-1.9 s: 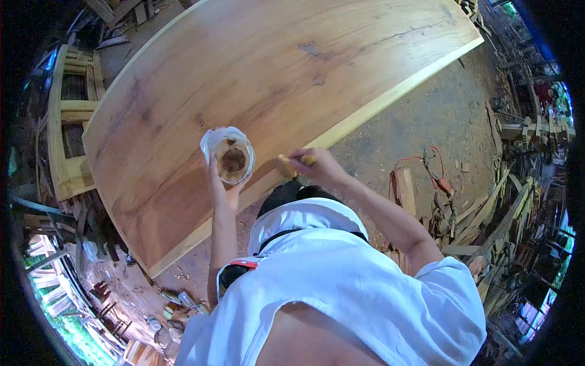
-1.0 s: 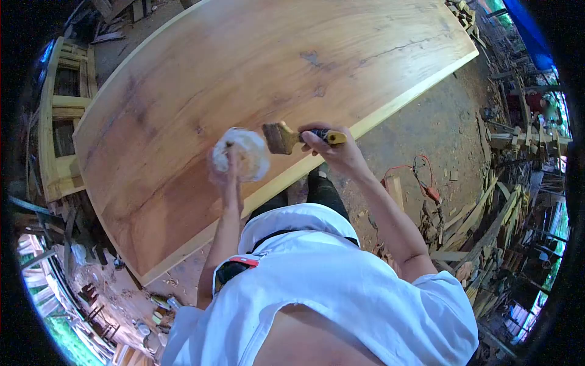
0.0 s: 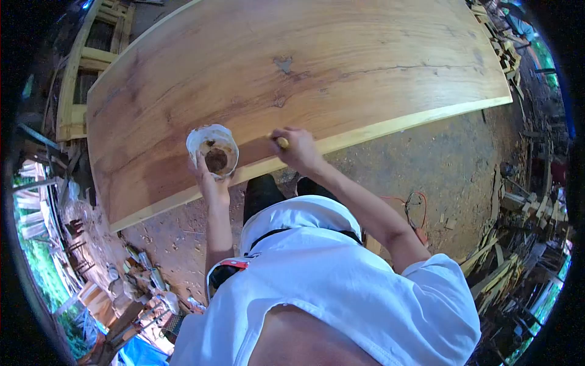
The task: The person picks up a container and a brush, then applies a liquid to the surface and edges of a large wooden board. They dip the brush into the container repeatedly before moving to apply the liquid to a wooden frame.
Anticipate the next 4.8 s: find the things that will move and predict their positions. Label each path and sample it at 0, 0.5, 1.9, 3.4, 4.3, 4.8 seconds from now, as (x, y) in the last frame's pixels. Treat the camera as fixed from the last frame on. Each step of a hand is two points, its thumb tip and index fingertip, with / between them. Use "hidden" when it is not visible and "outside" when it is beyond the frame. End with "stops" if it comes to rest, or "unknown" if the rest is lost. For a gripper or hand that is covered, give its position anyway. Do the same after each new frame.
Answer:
white plastic container: (213, 150) (210, 147) (175, 136) (164, 143) (167, 134) (167, 132)
paintbrush with yellow handle: (278, 142) (381, 106) (217, 98) (202, 59) (199, 43) (223, 30)
left hand: (197, 154)/(194, 151) (193, 150)/(193, 151) (161, 139)/(164, 140) (157, 149)/(156, 148) (155, 141)/(160, 139) (155, 140)/(160, 136)
right hand: (277, 142)/(278, 137) (377, 103)/(380, 101) (214, 100)/(213, 95) (196, 61)/(198, 56) (194, 45)/(195, 37) (216, 33)/(218, 29)

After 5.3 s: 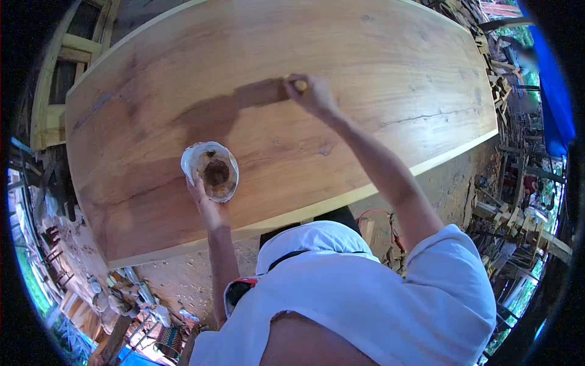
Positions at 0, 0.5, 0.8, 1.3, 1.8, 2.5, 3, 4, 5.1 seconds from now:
white plastic container: (211, 170) (275, 172) (303, 173) (321, 175) (335, 168) (332, 176) (340, 186) (405, 158) (396, 152)
paintbrush with yellow handle: (292, 86) (406, 104) (364, 125) (429, 126) (389, 170) (385, 192) (437, 161) (445, 155) (421, 141)
left hand: (195, 179)/(193, 167) (263, 178)/(254, 167) (295, 179)/(280, 167) (314, 179)/(301, 167) (331, 170)/(319, 159) (330, 182)/(313, 170) (338, 191)/(319, 179) (408, 160)/(390, 153) (400, 156)/(383, 150)
right hand: (288, 84)/(289, 80) (405, 97)/(403, 96) (363, 125)/(364, 117) (427, 122)/(426, 121) (388, 170)/(385, 166) (387, 193)/(386, 188) (435, 160)/(437, 157) (444, 159)/(442, 150) (421, 143)/(419, 139)

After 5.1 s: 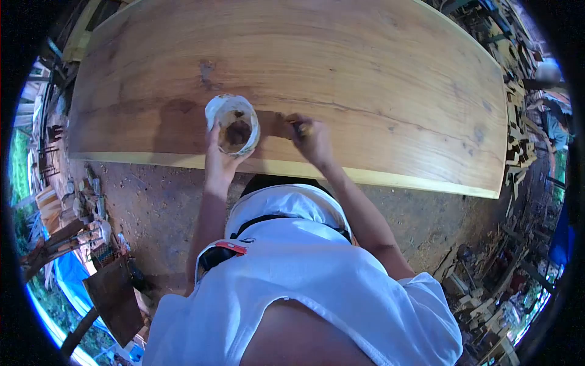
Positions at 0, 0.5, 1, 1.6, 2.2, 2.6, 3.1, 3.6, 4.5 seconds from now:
white plastic container: (233, 124) (215, 117) (206, 124) (255, 115) (206, 123) (178, 111) (180, 92) (175, 87) (174, 84)
paintbrush with yellow handle: (292, 126) (397, 118) (276, 89) (289, 101) (361, 70) (199, 62) (336, 35) (203, 24) (199, 8)
left hand: (214, 123)/(225, 119) (198, 118)/(208, 116) (190, 125)/(195, 121) (255, 107)/(231, 102) (194, 122)/(185, 128) (165, 112)/(164, 119) (166, 92)/(168, 97) (163, 88)/(163, 91) (161, 84)/(164, 87)
right hand: (290, 128)/(289, 122) (397, 113)/(399, 110) (277, 85)/(278, 85) (289, 100)/(288, 97) (358, 63)/(361, 63) (196, 61)/(200, 59) (335, 28)/(339, 28) (198, 21)/(202, 22) (194, 6)/(197, 6)

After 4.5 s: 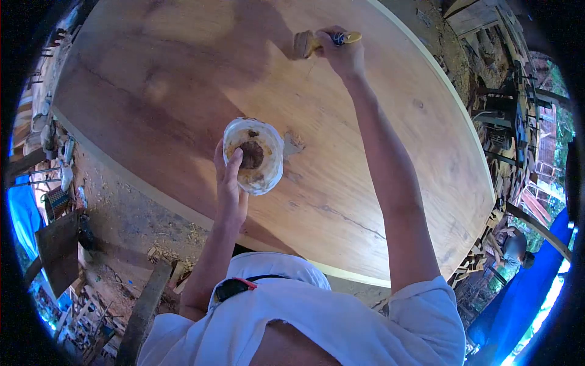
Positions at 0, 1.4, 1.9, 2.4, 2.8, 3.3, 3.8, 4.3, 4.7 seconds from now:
white plastic container: (253, 156) (318, 259) (297, 304) (311, 308) (305, 327) (329, 311) (348, 302) (351, 305) (348, 311)
paintbrush with yellow handle: (324, 41) (420, 255) (341, 254) (401, 279) (344, 269) (403, 279) (387, 315) (421, 284) (405, 281)
left hand: (238, 152)/(229, 138) (312, 271)/(298, 250) (293, 317)/(276, 300) (305, 320)/(292, 305) (303, 336)/(290, 325) (326, 321)/(312, 307) (347, 306)/(328, 301) (350, 313)/(333, 304) (348, 318)/(330, 310)
right hand: (321, 35)/(321, 36) (420, 254)/(420, 252) (341, 256)/(338, 252) (402, 278)/(400, 274) (342, 272)/(340, 267) (405, 279)/(403, 274) (389, 316)/(386, 313) (423, 284)/(421, 282) (403, 281)/(401, 280)

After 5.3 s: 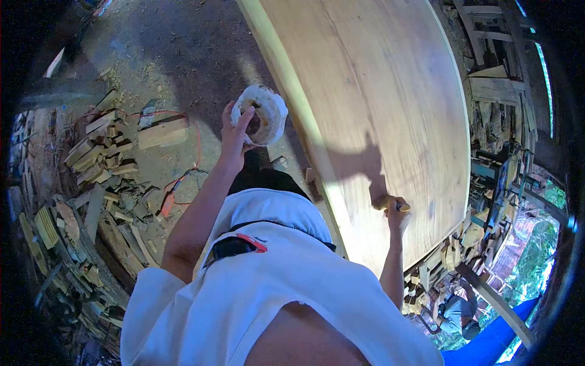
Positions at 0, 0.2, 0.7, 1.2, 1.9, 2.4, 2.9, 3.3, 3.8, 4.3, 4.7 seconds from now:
white plastic container: (260, 115) (271, 118) (277, 98) (270, 67) (296, 57) (291, 57) (309, 57) (300, 54) (313, 56) (298, 69) (293, 96)
paintbrush with yellow handle: (390, 203) (385, 171) (372, 91) (359, 61) (406, 145) (387, 29) (426, 161) (403, 35) (435, 142) (407, 98) (396, 153)
left hand: (251, 112)/(236, 105) (264, 115)/(244, 108) (267, 96)/(250, 89) (259, 59)/(245, 60) (286, 48)/(271, 47) (282, 48)/(267, 47) (300, 46)/(287, 46) (292, 44)/(277, 44) (306, 45)/(293, 45) (288, 58)/(278, 54) (283, 88)/(269, 81)
right hand: (392, 197)/(389, 198) (385, 166)/(382, 171) (371, 90)/(368, 91) (346, 60)/(348, 65) (408, 134)/(405, 137) (383, 25)/(380, 25) (429, 155)/(426, 157) (402, 30)/(399, 30) (441, 140)/(439, 139) (404, 94)/(404, 94) (398, 149)/(394, 147)

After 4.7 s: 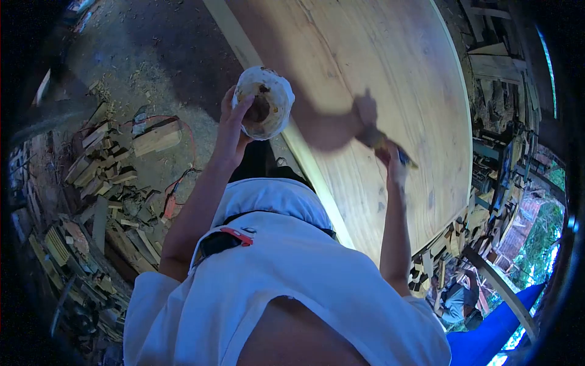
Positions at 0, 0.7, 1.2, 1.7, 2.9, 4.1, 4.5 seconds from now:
white plastic container: (263, 102) (289, 143) (308, 172) (311, 184) (201, 125) (99, 7) hidden
paintbrush with yellow handle: (388, 147) (345, 150) (358, 232) (364, 254) (212, 136) outside hidden
left hand: (249, 98)/(239, 88) (280, 144)/(264, 125) (304, 175)/(292, 154) (306, 183)/(298, 164) (186, 124)/(184, 114) (90, 10)/(92, 13) unknown
right hand: (389, 143)/(386, 140) (345, 147)/(342, 143) (358, 232)/(359, 227) (366, 254)/(366, 249) (210, 139)/(207, 127) unknown

